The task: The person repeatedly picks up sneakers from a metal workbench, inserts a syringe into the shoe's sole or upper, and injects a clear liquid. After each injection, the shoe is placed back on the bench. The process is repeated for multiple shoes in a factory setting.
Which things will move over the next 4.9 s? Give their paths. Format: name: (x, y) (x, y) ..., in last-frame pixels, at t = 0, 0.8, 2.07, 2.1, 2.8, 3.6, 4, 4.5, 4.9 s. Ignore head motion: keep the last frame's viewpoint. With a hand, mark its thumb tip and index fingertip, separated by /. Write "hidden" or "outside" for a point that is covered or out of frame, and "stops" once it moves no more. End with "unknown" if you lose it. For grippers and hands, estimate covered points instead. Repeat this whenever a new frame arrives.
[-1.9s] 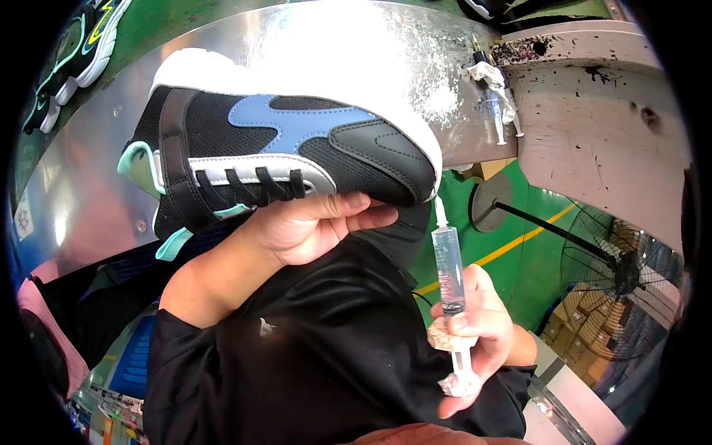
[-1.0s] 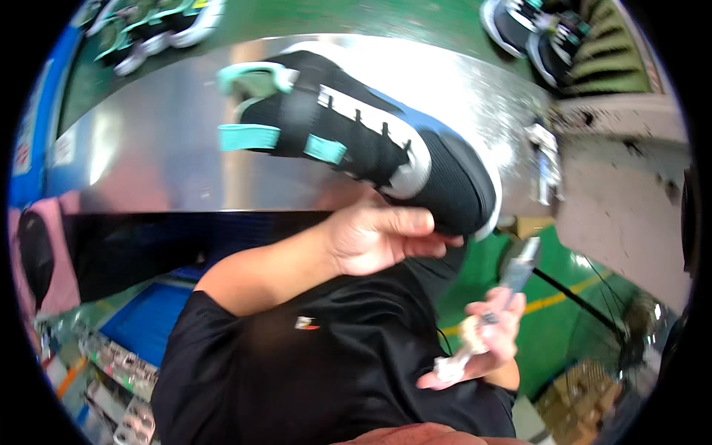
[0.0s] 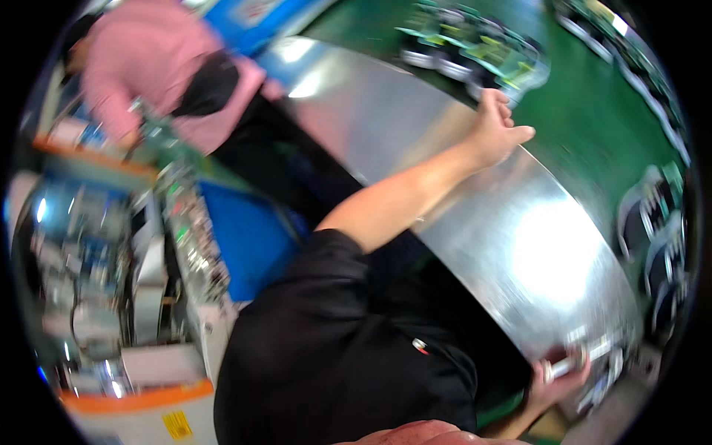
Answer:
clear syringe with taped plunger: (578, 358) (577, 357) (562, 399) (565, 404) (598, 341) (596, 339) (583, 352) (575, 342) (560, 350)
black sneaker with mint trim: (510, 69) (507, 133) (535, 247) (531, 248) (532, 230) (533, 230) (542, 233) (555, 234) (564, 238)
left hand: (526, 132)/(504, 96) (502, 154)/(497, 91) (580, 188)/(590, 165) (572, 188)/(590, 164) (527, 248)/(571, 207) (529, 241)/(571, 202) (527, 219)/(564, 177) (530, 190)/(560, 183) (532, 172)/(571, 181)
right hand: (537, 367)/(585, 354) (537, 367)/(588, 353) (533, 439)/(571, 398) outside/(574, 398) unknown

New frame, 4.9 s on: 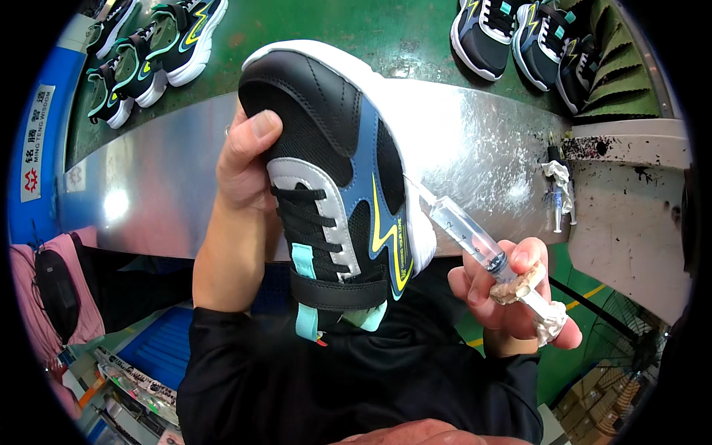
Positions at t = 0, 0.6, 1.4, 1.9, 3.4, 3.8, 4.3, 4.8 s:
clear syringe with taped plunger: (485, 249) (469, 276) (459, 295) (453, 286) (421, 280) (412, 297) (432, 332) (486, 374)
black sneaker with mint trim: (334, 184) (369, 192) (418, 216) (382, 205) (325, 236) (312, 239) (320, 240) (355, 243)
left hand: (244, 124)/(319, 70) (250, 85)/(297, 68) (258, 72)/(266, 82) (202, 115)/(234, 107) (296, 331)/(319, 286) (304, 339)/(334, 288) (327, 332)/(346, 306) (388, 318)/(412, 299)
right hand: (580, 349)/(514, 262) (558, 356)/(495, 283) (530, 364)/(486, 304) (518, 367)/(473, 295) (459, 390)/(430, 299) (449, 400)/(421, 318) (494, 428)/(446, 350) outside/(494, 397)

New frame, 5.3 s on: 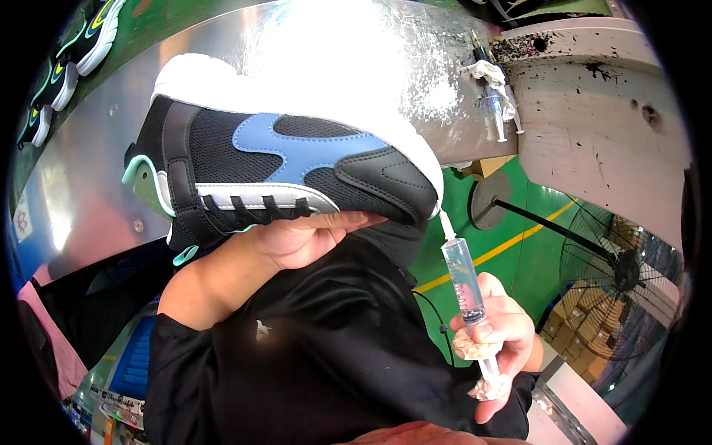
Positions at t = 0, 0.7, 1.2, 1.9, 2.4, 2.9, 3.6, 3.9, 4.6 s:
clear syringe with taped plunger: (468, 298) (425, 277) (470, 237) (399, 98) (396, 81) (391, 78) (438, 163) (451, 167) (487, 110)
black sneaker with mint trim: (284, 156) (286, 116) (256, 150) outside stops
black sneaker with mint trim: (95, 36) (95, 36) (95, 36) (95, 36) (111, 15) (94, 45) (159, 100) (182, 83) (74, 150)
left hand: (350, 221)/(375, 184) (364, 179)/(396, 152) (315, 236)/(338, 187) outside (101, 44)/(81, 47) (73, 78)/(73, 69) (110, 56)/(136, 54) (143, 16)/(152, 7) (125, 101)/(144, 4)
right hand: (477, 424)/(474, 336) (385, 350)/(403, 303) (396, 322)/(460, 263) (354, 168)/(408, 97) (350, 163)/(399, 92) (345, 162)/(393, 87) (406, 218)/(449, 132) (431, 244)/(457, 153) (653, 323)/(600, 110)

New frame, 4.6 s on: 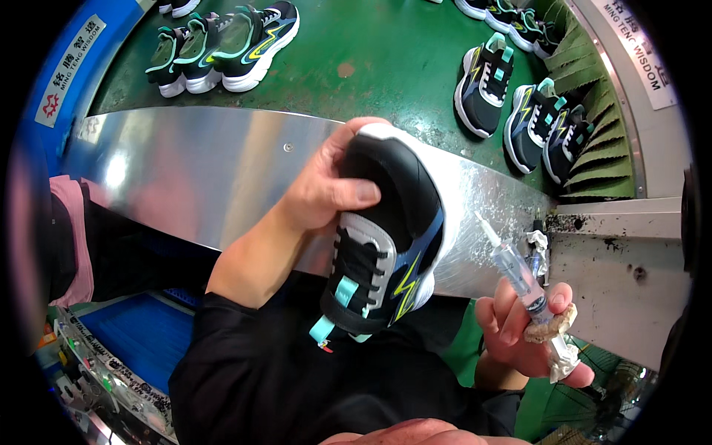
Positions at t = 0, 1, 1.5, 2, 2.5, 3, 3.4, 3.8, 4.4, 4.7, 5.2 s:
clear syringe with taped plunger: (527, 289) (508, 279) (498, 279) (481, 277) (467, 285) (456, 294) (446, 309) (440, 326) (434, 330) (432, 320) (415, 299)
black sneaker with mint trim: (384, 234) (387, 247) (380, 232) (374, 223) (376, 216) (381, 213) (368, 218) (366, 226) (357, 228) (322, 221) (301, 233)
left hand: (372, 200)/(393, 126) (376, 239)/(399, 152) (365, 204)/(379, 125) (354, 174)/(371, 121) (345, 153)/(372, 124) (338, 127)/(384, 127) (345, 122)/(376, 120) (353, 112)/(379, 115) (330, 112)/(350, 118) (258, 125)/(280, 129) (206, 225)/(221, 203)
right hand: (588, 384)/(560, 298) (596, 386)/(552, 277) (575, 379)/(528, 293) (547, 370)/(512, 286) (533, 381)/(488, 300) (505, 389)/(469, 306) (499, 389)/(462, 317) (497, 397)/(454, 338) (482, 400)/(447, 341) (473, 396)/(444, 333) (425, 386)/(423, 314)

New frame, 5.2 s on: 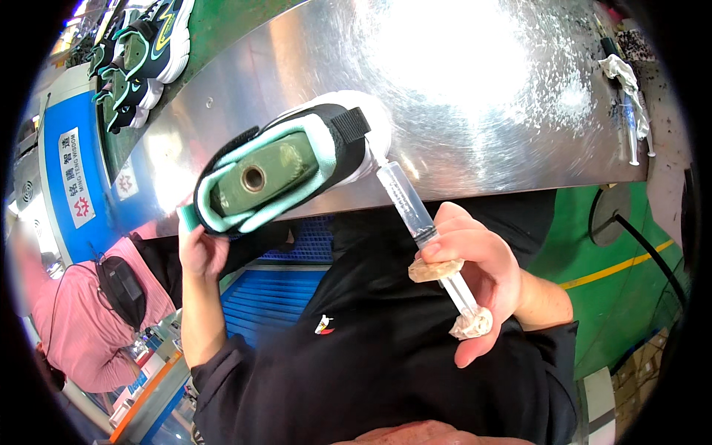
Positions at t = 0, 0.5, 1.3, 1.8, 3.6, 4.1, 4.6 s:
clear syringe with taped plunger: (418, 220) (417, 225) (404, 256) (418, 290) (512, 329) (507, 314) (543, 154)
black sneaker with mint trim: (289, 167) (303, 187) (298, 188) (294, 200) (377, 132) (375, 120) (272, 191)
left hand: (194, 212)/(202, 183) (271, 281)/(283, 220) (316, 299)/(351, 236) (330, 300)/(376, 235) (465, 218)/(506, 183) (472, 208)/(511, 173) (278, 290)/(303, 213)
right hand: (452, 365)/(425, 251) (445, 366)/(424, 256) (436, 401)/(404, 291) (466, 437)/(423, 320) (448, 379)/(475, 350) (449, 363)/(476, 335) (481, 226)/(539, 146)

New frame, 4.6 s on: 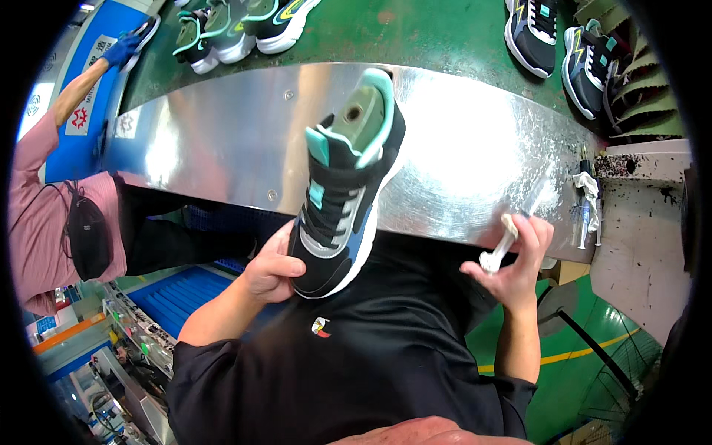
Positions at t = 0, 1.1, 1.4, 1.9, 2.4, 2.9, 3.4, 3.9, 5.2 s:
clear syringe with taped plunger: (518, 222) (518, 190) (518, 197) (546, 240) (533, 261) (525, 269) (556, 224) (524, 200) (503, 202)
black sneaker with mint trim: (345, 187) (483, 13) stops
black sneaker with mint trim: (280, 22) outside (308, 59) (379, 110) (400, 118) (362, 147) (395, 139) (400, 171) (377, 155)
left hand: (304, 270)/(336, 218) (296, 13)/outside (281, 86)/(256, 41) (323, 49)/(324, 40) (403, 43)/(376, 31) (367, 158)/(362, 60) (349, 85)/(385, 48) (334, 138)/(383, 72) (326, 98)/(373, 65)
right hand: (465, 264)/(518, 217) (466, 239)/(515, 192) (462, 247)/(515, 195) (520, 302)/(557, 238) (525, 283)/(555, 238) (518, 293)/(540, 246) (595, 394)/(586, 227) unknown

